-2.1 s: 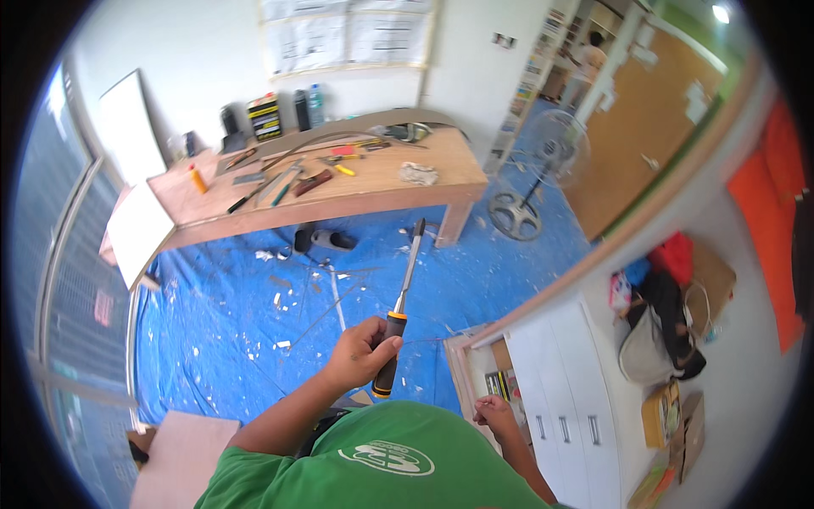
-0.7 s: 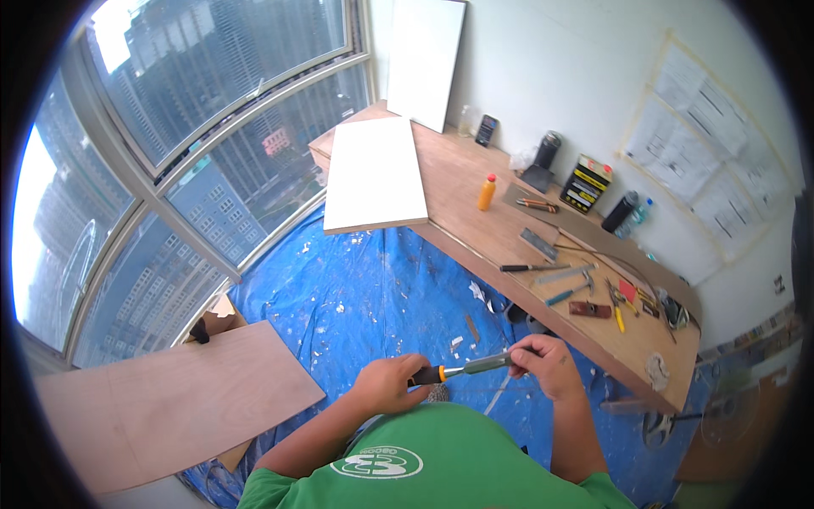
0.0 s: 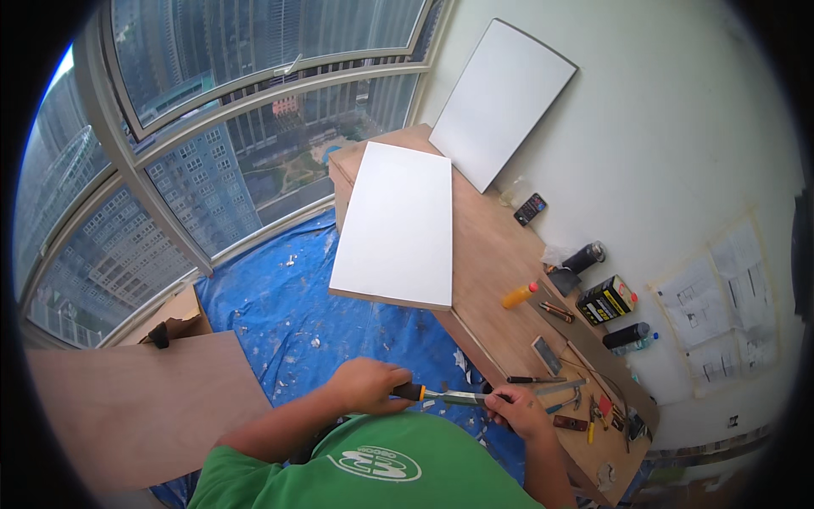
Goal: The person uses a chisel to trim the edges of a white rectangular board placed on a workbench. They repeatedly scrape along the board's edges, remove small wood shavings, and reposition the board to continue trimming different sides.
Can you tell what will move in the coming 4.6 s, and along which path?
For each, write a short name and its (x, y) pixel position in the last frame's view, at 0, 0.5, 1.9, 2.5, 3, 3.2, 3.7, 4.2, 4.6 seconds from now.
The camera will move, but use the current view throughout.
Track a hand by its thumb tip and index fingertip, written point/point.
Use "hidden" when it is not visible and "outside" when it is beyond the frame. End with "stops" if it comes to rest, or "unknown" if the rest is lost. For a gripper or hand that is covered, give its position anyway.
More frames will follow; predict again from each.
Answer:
chisel with black and orange handle: (440, 396) (426, 350) (492, 274) (464, 236) (396, 284) (392, 293) (396, 290) (405, 300) (405, 303)
small black chisel cap: (501, 398) (487, 337) (573, 241) (590, 225) (560, 302) (551, 320) (535, 350) (534, 361) (531, 362)
left hand: (406, 406)/(398, 390) (398, 357)/(381, 339) (479, 304)/(437, 293) (459, 271)/(413, 272) (406, 311)/(385, 326) (398, 315)/(388, 323) (403, 315)/(390, 318) (406, 323)/(396, 327) (406, 329)/(397, 329)
right hand: (486, 395)/(488, 410) (468, 356)/(475, 376) (535, 272)/(544, 253) (563, 250)/(564, 227) (501, 353)/(503, 350) (498, 352)/(502, 345) (513, 356)/(522, 355) (515, 373)/(524, 364) (519, 373)/(525, 367)

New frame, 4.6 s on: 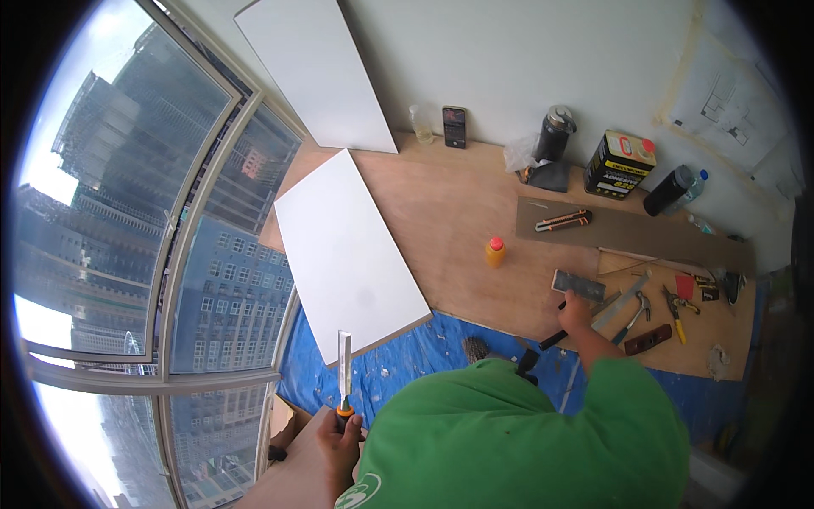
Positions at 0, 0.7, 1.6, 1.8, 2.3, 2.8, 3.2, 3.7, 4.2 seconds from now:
chisel with black and orange handle: (345, 389) (349, 380) (286, 374) (278, 356) (306, 309) (408, 326) hidden hidden hidden
left hand: (356, 414)/(353, 415) (359, 405)/(355, 405) (296, 403)/(293, 399) (284, 389)/(282, 382) (271, 353)/(275, 339) (260, 331)/(270, 323) (251, 316)/(263, 311) (262, 322)/(274, 316) (277, 349)/(287, 339)
right hand: (563, 309)/(567, 299) (532, 315)/(536, 312) (298, 389)/(300, 372) (262, 383)/(270, 364) (292, 311)/(296, 315) (395, 319)/(400, 324) (413, 403)/(415, 406) (405, 415)/(406, 420) (412, 442)/(412, 449)

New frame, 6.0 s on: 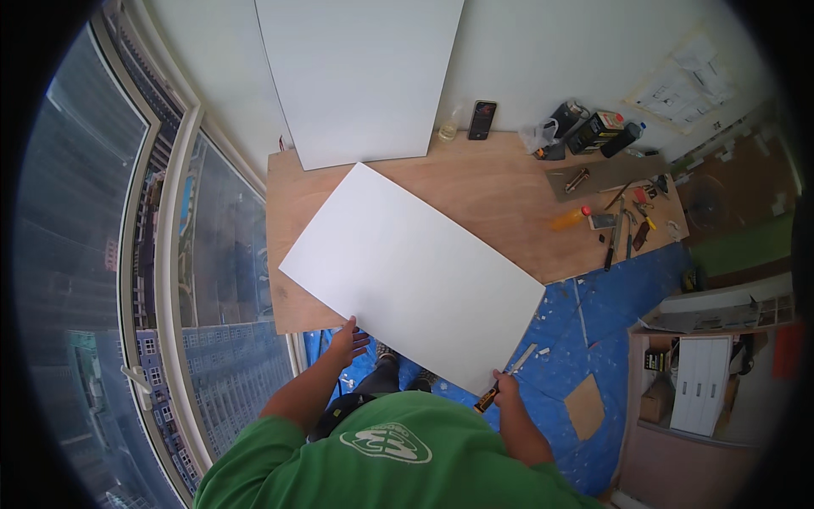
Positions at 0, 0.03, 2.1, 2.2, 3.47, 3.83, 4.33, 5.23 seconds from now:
chisel with black and orange handle: (507, 377) (508, 376) (507, 353) (507, 354) (529, 310) (531, 266) (531, 267) (534, 314)
white rectangular board: (407, 274) (407, 274) (437, 277) (441, 278) (439, 288) (452, 288) (459, 287) hidden
left hand: (353, 317)/(359, 329) (354, 317)/(360, 329) (388, 339)/(373, 350) (404, 341)/(388, 348) (518, 237)/(512, 220) stops
right hand: (494, 369)/(495, 370) (493, 369)/(494, 370) (493, 349)/(499, 346) (494, 349)/(501, 347) (525, 320)/(533, 307) (527, 271)/(535, 259) (527, 274)/(534, 261) (527, 313)/(527, 309)

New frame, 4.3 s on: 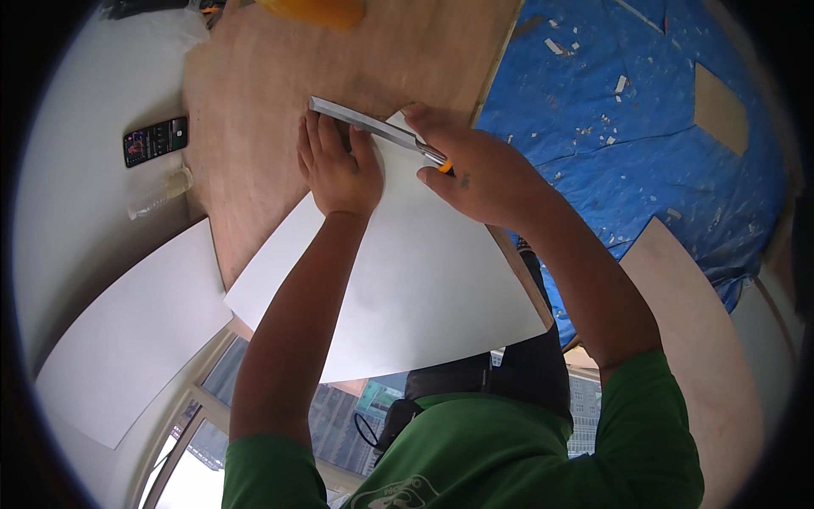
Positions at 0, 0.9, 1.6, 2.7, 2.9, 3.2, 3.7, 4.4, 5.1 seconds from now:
chisel with black and orange handle: (420, 148) (522, 204) (534, 195) (499, 219) (493, 212) (492, 213) (491, 213) (483, 204) (482, 198)
right hand: (426, 173)/(414, 121) (502, 232)/(503, 204) (537, 246)/(542, 204) (515, 258)/(512, 216) (514, 258)/(508, 217) (511, 258)/(507, 218) (505, 253)/(503, 212) (502, 246)/(496, 203) (499, 243)/(494, 199)

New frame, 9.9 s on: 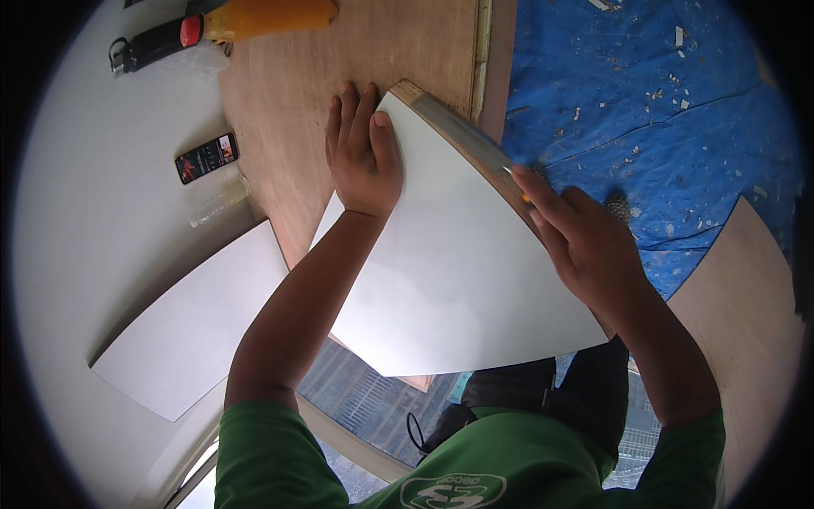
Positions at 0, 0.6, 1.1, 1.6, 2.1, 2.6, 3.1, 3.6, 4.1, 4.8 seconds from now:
chisel with black and orange handle: (506, 172) (492, 156) (499, 164) (501, 162) (499, 161) (505, 165) (495, 155) stops
right hand: (540, 220)/(521, 170) (532, 210)/(512, 160) (535, 214)/(515, 163) (534, 216)/(516, 165) (537, 213)/(516, 163) (533, 213)/(515, 162) (527, 206)/(508, 154) stops

